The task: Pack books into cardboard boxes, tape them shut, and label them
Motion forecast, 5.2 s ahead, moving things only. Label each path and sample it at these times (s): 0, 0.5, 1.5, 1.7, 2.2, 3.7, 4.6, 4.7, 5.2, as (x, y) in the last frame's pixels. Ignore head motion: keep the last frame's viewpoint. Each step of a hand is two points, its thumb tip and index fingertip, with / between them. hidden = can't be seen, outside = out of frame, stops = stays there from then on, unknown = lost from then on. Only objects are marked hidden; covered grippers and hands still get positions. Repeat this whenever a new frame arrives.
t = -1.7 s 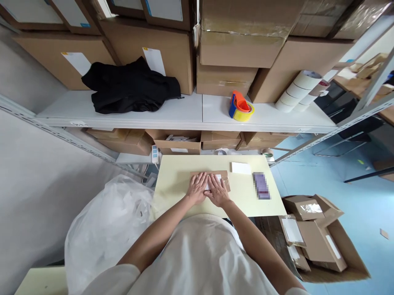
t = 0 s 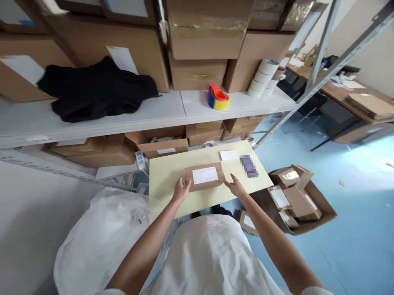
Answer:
small taped cardboard box: (204, 176) (204, 179) (355, 205) (377, 196) (344, 190) hidden hidden hidden hidden
white adhesive label: (205, 175) (205, 180) (344, 206) (367, 196) hidden hidden hidden hidden hidden
left hand: (189, 181)/(181, 176) (191, 186)/(185, 178) (327, 194)/(320, 184) (333, 194)/(331, 185) (241, 197)/(236, 193) outside outside outside outside
right hand: (223, 181)/(229, 173) (217, 184)/(221, 175) unknown

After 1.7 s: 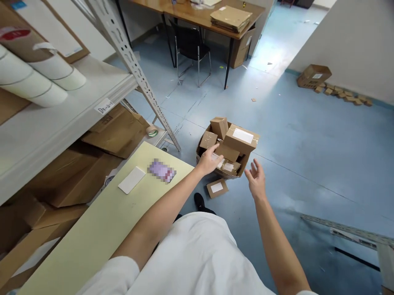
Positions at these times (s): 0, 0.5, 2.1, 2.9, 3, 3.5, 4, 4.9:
small taped cardboard box: (241, 139) (220, 154) hidden hidden hidden hidden hidden hidden
left hand: (221, 157)/(219, 145) (142, 248)/(143, 239) outside unknown
right hand: (246, 170)/(254, 160) (182, 199)/(182, 192) outside outside unknown

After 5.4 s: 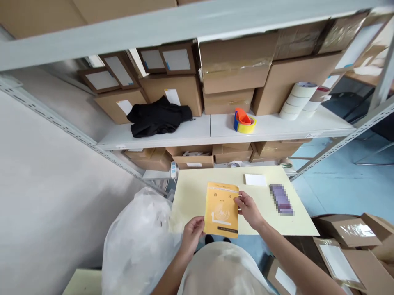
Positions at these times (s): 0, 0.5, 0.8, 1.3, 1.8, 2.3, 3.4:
yellow book: (222, 210) (214, 210) (216, 208) (219, 203) (220, 200) (226, 193) (221, 196)
left hand: (206, 221)/(207, 221) (201, 219)/(200, 219) (201, 214)/(202, 213) (199, 211)/(213, 212) (207, 211)/(208, 211) (212, 210)/(213, 210) unknown
right hand: (235, 197)/(234, 197) (231, 194)/(226, 189) (232, 189)/(228, 176) (232, 179)/(231, 178) (230, 177)/(227, 173) (241, 178)/(238, 174) (230, 174)/(227, 176)

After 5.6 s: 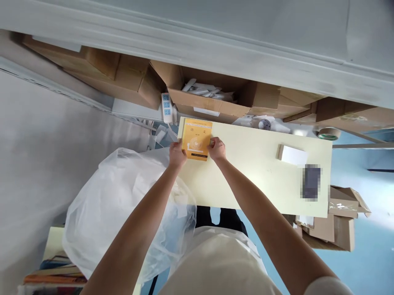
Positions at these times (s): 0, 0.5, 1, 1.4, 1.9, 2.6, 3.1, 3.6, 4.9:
orange and blue tape dispenser: outside outside outside outside (286, 180) stops
left hand: (184, 151)/(185, 141) (269, 144)/(273, 134) outside outside (282, 191)/(277, 179) (273, 192)/(264, 181) (255, 215)/(247, 204) (181, 282)/(177, 266) (147, 234)/(143, 211)
right hand: (210, 146)/(209, 141) (356, 148)/(361, 133) outside outside (291, 195)/(292, 183) (305, 188)/(304, 182) (285, 196)/(280, 181) (198, 255)/(194, 239) (169, 282)/(187, 249)

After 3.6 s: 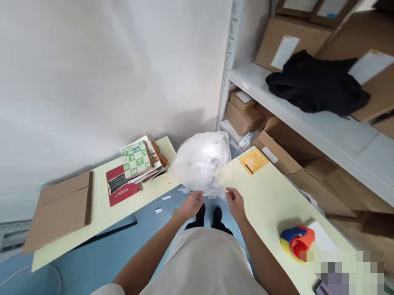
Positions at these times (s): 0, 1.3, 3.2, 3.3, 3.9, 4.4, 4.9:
yellow book: (254, 161) (254, 161) (254, 161) (254, 161) (255, 160) (269, 157) (266, 210)
white foam wrapping sheet: hidden (233, 143) (259, 193) (257, 194) stops
left hand: (203, 199)/(204, 194) (224, 158)/(235, 148) (233, 162)/(232, 160) (237, 178)/(241, 173) (244, 166)/(243, 157) (254, 158)/(256, 155) (249, 209)/(254, 205)
right hand: (227, 191)/(226, 189) (254, 155)/(263, 154) (256, 213)/(261, 203) (256, 213)/(262, 204) (252, 173)/(257, 170) (267, 168)/(272, 166) (266, 226)/(267, 223)

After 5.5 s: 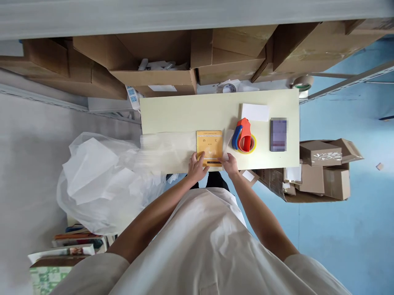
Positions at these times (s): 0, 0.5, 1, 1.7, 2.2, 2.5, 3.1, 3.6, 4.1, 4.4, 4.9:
yellow book: (209, 149) (227, 145) (207, 144) (213, 145) (189, 147) (187, 148) (165, 124) (155, 113) stops
white foam wrapping sheet: (186, 151) (197, 146) (193, 145) (200, 145) (188, 147) (186, 149) (164, 125) (155, 114) stops
left hand: (208, 167)/(204, 153) (223, 153)/(227, 149) unknown
right hand: (221, 158)/(222, 155) (228, 162)/(230, 153) (201, 159)/(201, 149) (217, 155)/(219, 149) (186, 164)/(189, 149) (198, 164)/(202, 152) (183, 142)/(182, 131) (170, 134)/(173, 121) (191, 159)/(192, 143) (198, 176)/(195, 164) (146, 238)/(146, 227)

